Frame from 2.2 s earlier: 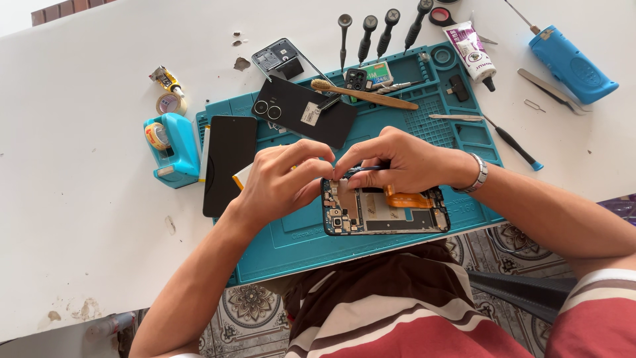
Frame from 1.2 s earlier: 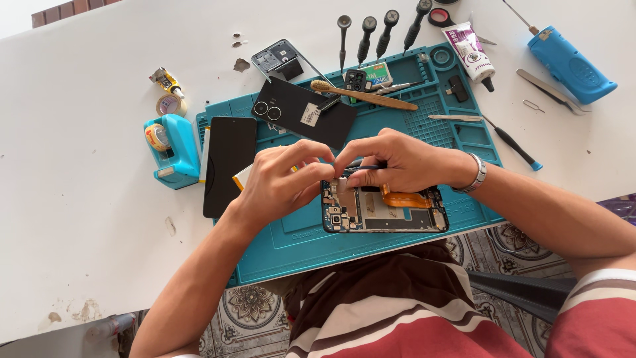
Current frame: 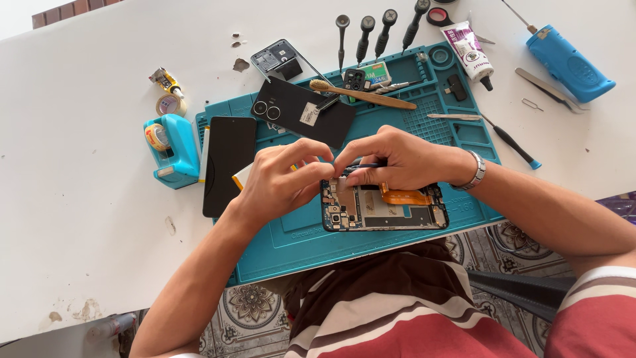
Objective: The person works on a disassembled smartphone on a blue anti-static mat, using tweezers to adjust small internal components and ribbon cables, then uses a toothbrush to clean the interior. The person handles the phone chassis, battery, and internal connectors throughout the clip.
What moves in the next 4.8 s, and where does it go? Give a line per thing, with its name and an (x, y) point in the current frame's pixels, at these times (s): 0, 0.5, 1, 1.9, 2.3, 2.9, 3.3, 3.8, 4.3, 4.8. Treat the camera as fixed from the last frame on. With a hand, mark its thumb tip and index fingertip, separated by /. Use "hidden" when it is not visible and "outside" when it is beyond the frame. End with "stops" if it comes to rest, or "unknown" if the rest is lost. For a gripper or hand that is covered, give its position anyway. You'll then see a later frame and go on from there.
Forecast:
left hand: (331, 176)/(326, 174) (332, 178)/(327, 173) (334, 184)/(326, 176) (334, 191)/(325, 179) (335, 186)/(325, 177) (332, 183)/(326, 177) (325, 179)/(331, 177) (332, 177)/(333, 174) (329, 171)/(327, 170) (324, 169)/(324, 169)

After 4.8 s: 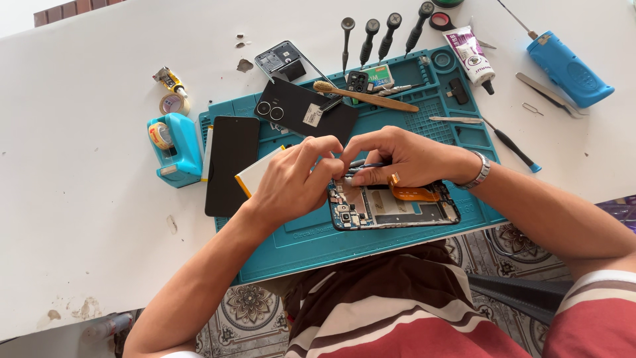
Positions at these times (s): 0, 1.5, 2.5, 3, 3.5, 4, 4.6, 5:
left hand: (331, 169)/(332, 169) (339, 173)/(340, 173) (338, 174)/(336, 172) (336, 176)/(337, 176) (340, 179)/(336, 171) (342, 180)/(336, 171) (336, 177)/(336, 176) (341, 180)/(336, 173)

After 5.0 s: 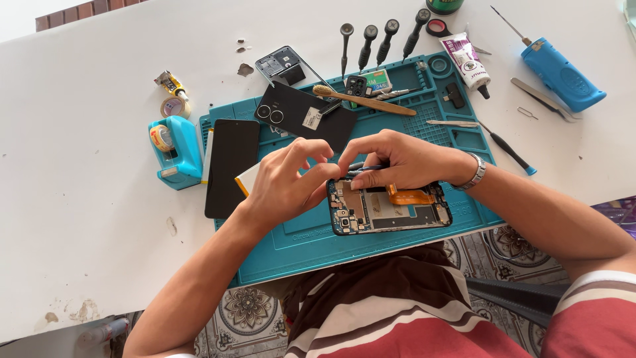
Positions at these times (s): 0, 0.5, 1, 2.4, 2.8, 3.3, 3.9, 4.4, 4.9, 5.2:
left hand: (339, 179)/(335, 172) (338, 185)/(333, 185) (339, 185)/(332, 185) (340, 183)/(332, 174) (335, 180)/(332, 178) (339, 181)/(332, 179) (340, 182)/(333, 177) (342, 181)/(335, 175) (341, 181)/(339, 171) (342, 182)/(341, 171)

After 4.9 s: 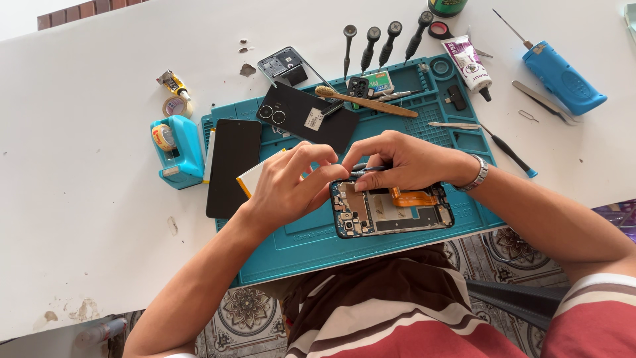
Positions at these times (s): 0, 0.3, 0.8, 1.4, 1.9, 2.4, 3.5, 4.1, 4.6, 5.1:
left hand: (342, 180)/(340, 171) (343, 181)/(342, 170) (336, 179)/(333, 175) (337, 180)/(331, 175) (337, 180)/(332, 176) (333, 178)/(332, 174) (332, 179)/(327, 174) (333, 189)/(328, 184) stops

